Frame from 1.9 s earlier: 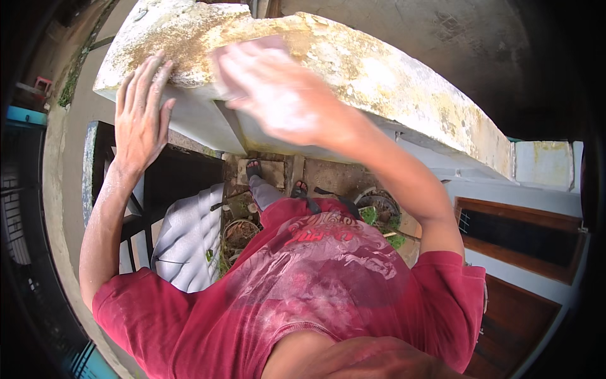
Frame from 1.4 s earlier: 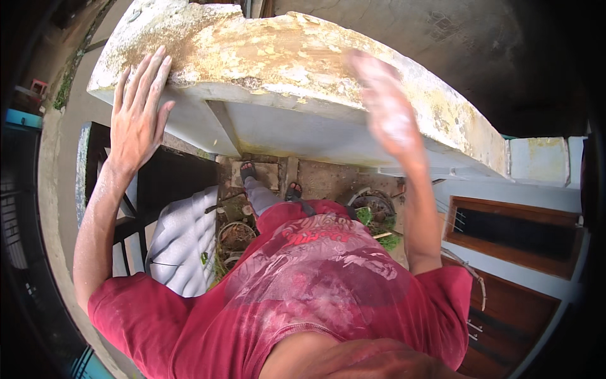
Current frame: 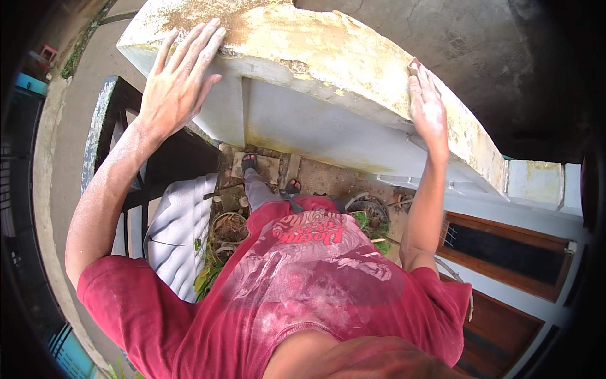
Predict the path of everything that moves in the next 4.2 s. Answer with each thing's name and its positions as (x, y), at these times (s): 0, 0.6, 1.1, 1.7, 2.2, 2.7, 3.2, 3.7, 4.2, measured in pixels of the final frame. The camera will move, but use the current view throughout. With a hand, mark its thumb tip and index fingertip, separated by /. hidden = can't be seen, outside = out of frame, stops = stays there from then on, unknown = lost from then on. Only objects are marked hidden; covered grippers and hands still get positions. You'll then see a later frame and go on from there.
reddish-brown sandpaper sheet: (417, 74) (266, 31) (378, 34) (363, 25) (348, 19) (390, 64) (374, 36) (364, 29) (437, 83)
left hand: (212, 74)/(220, 30) (198, 72)/(204, 28) (202, 69)/(213, 26) (211, 78)/(227, 31) (206, 79)/(224, 34) (208, 83)/(224, 35) (209, 71)/(224, 27) (206, 64)/(220, 24) (200, 60)/(206, 21)
right hand: (387, 78)/(386, 59) (277, 50)/(271, 32) (358, 43)/(350, 27) (351, 39)/(349, 17) (357, 50)/(345, 23) (386, 78)/(375, 48) (367, 58)/(356, 26) (356, 55)/(344, 27) (416, 93)/(420, 72)

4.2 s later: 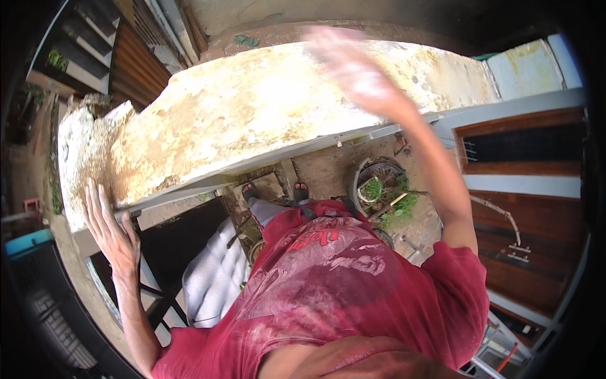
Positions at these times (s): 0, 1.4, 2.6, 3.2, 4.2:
reddish-brown sandpaper sheet: (336, 44) (400, 82) (139, 154) (82, 139) (58, 182)
left hand: (122, 210)/(99, 186) (126, 219)/(100, 199) (90, 219)/(62, 213) (112, 216)/(74, 203) (151, 222)/(135, 204)
right hand: (319, 75)/(309, 46) (387, 109)/(378, 80) (167, 168)/(131, 161) (99, 146)/(80, 142) (76, 193)/(64, 195)

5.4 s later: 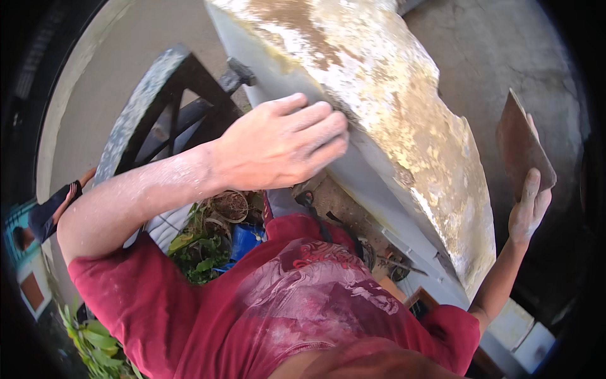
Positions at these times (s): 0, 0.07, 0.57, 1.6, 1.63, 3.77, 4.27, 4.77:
reddish-brown sandpaper sheet: (524, 147) (518, 144) (497, 102) (522, 117) (522, 115) hidden (425, 166) (461, 150)
left hand: (314, 154)/(330, 136) (320, 152)/(332, 135) (325, 145)/(336, 129) (318, 146)/(331, 130) (319, 145)/(331, 130) (289, 120)/(331, 104) (299, 94)/(326, 87) (314, 90)/(347, 50)
right hand: (535, 167)/(530, 143) (532, 163)/(526, 137) (521, 135)/(510, 96) (541, 154)/(537, 116) (538, 152)/(531, 110) unknown

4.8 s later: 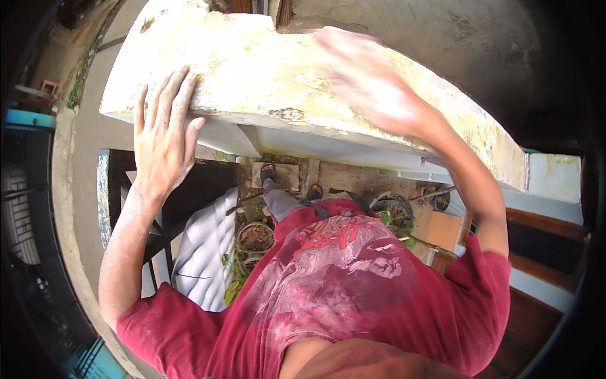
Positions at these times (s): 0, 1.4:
reddish-brown sandpaper sheet: (348, 55) (439, 77)
right hand: (343, 93)/(327, 59) (414, 89)/(410, 64)

